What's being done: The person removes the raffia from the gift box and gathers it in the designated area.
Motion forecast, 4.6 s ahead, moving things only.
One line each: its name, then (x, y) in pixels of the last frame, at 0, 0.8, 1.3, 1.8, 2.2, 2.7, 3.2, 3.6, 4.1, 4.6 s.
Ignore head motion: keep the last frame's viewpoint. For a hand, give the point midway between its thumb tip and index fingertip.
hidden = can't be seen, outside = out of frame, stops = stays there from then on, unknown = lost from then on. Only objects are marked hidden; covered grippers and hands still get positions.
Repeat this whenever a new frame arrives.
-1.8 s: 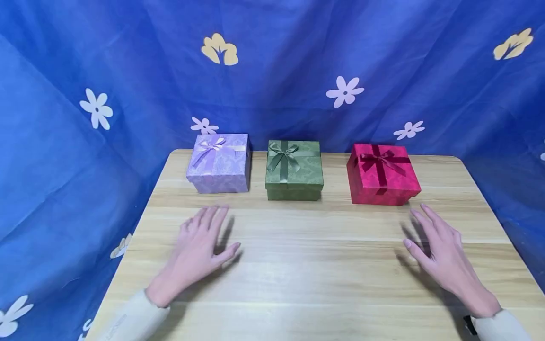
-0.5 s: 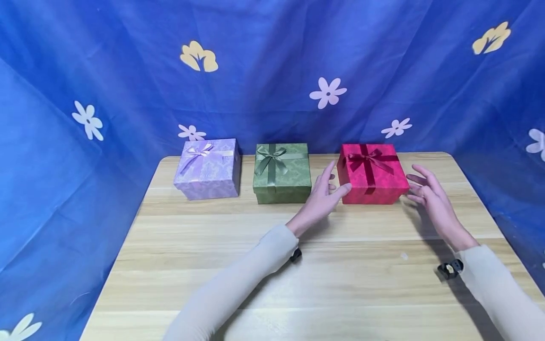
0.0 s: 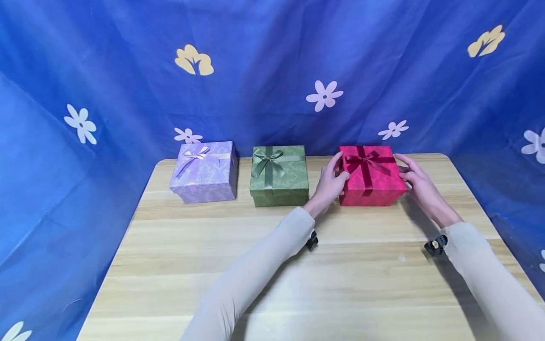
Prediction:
red gift box lid: (372, 170) (372, 167) (378, 160) (382, 164) (383, 169) (392, 175) (407, 195) (393, 214) (382, 228) (379, 232)
left hand: (332, 161) (333, 161) (335, 150) (339, 164) (340, 171) (342, 177) (347, 183) (348, 205) (341, 225) (341, 229)
right hand: (386, 162) (384, 159) (393, 154) (397, 168) (400, 174) (409, 182) (418, 199) (416, 209) (402, 223) (393, 230)

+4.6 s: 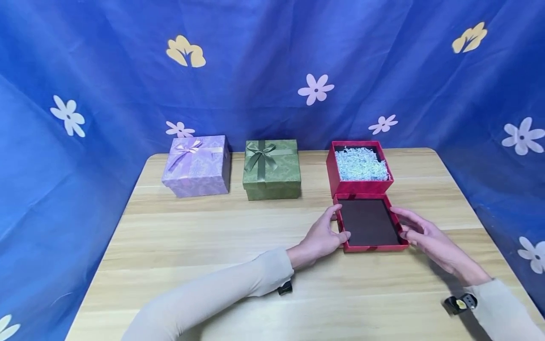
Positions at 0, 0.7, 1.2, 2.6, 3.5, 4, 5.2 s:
red gift box lid: (370, 224) (360, 218) stops
bunch of light blue raffia: (360, 165) (360, 165) (360, 165) (349, 165) (365, 151) (407, 131) (413, 158)
left hand: (333, 221) (324, 196) (329, 167) stops
right hand: (383, 221) (380, 186) (340, 155) (327, 166) (346, 138) (395, 114) (397, 149)

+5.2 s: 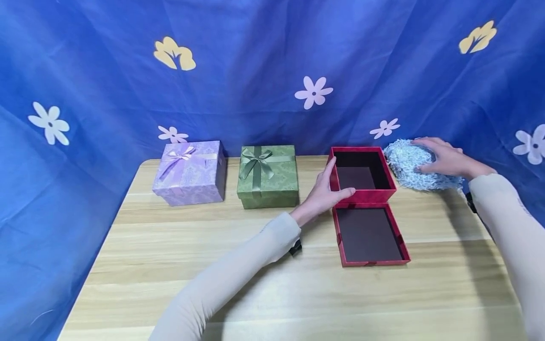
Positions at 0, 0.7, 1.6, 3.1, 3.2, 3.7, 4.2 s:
green gift box lid: (267, 170) (267, 170) (267, 170) (268, 170) (268, 169) (268, 162) (267, 158)
left hand: (331, 172) (318, 159) (257, 149) (226, 158) (226, 158) (223, 149) (221, 156)
right hand: (401, 154) (412, 142) (366, 154) (278, 160) (278, 159) (279, 153) (284, 155)

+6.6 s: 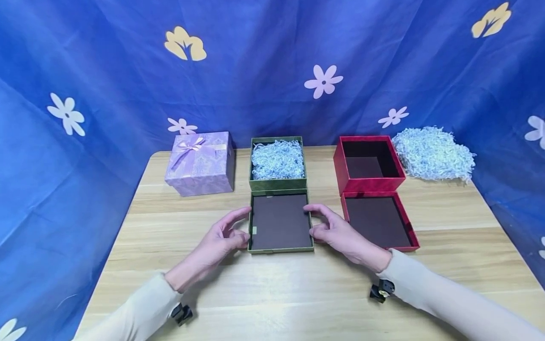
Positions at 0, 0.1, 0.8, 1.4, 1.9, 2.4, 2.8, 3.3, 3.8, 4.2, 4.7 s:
bunch of light blue raffia: (278, 160) (278, 160) (278, 160) (278, 160) (256, 160) (258, 163) (258, 163) (268, 152) (308, 132) (373, 130) (447, 148)
left hand: (233, 226) (233, 227) (234, 223) (242, 172) (245, 162) (246, 163) (244, 163) (241, 166) (247, 159) stops
right hand: (293, 221) (292, 221) (292, 216) (267, 159) (247, 163) (246, 167) (245, 166) (254, 142) (286, 124) (351, 112) (426, 129)

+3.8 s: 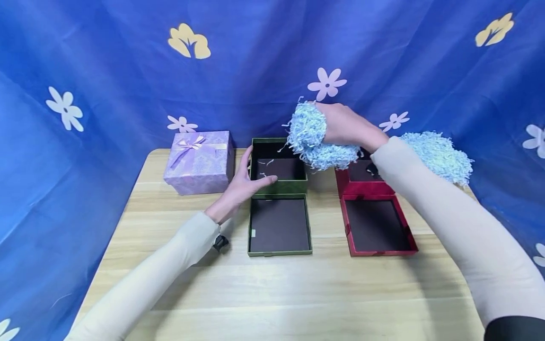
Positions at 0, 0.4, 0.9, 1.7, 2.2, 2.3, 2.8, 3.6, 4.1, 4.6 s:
bunch of light blue raffia: (315, 138) (376, 137) (448, 157) (448, 196) (450, 198) (451, 198) (457, 200) stops
left hand: (248, 159) (250, 157) (250, 157) (250, 156) (250, 157) (250, 157) (244, 159) (196, 150) (149, 150) (153, 149)
right hand: (289, 125) (354, 116) (428, 135) (423, 184) (426, 188) (427, 189) (436, 174) (373, 169) (301, 161) (237, 148)

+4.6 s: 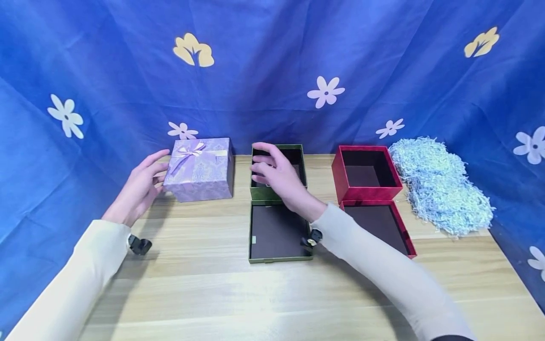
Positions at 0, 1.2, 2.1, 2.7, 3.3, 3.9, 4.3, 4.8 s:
purple gift box lid: (198, 163) (196, 162) (187, 151) (172, 159) (168, 205) (193, 224) stops
left hand: (153, 156) (157, 152) (136, 156) (123, 170) (120, 192) (143, 224) (148, 225) (139, 200)
right hand: (238, 155) (208, 153) (204, 151) (198, 161) (202, 196) (205, 220) (204, 224) (186, 178)

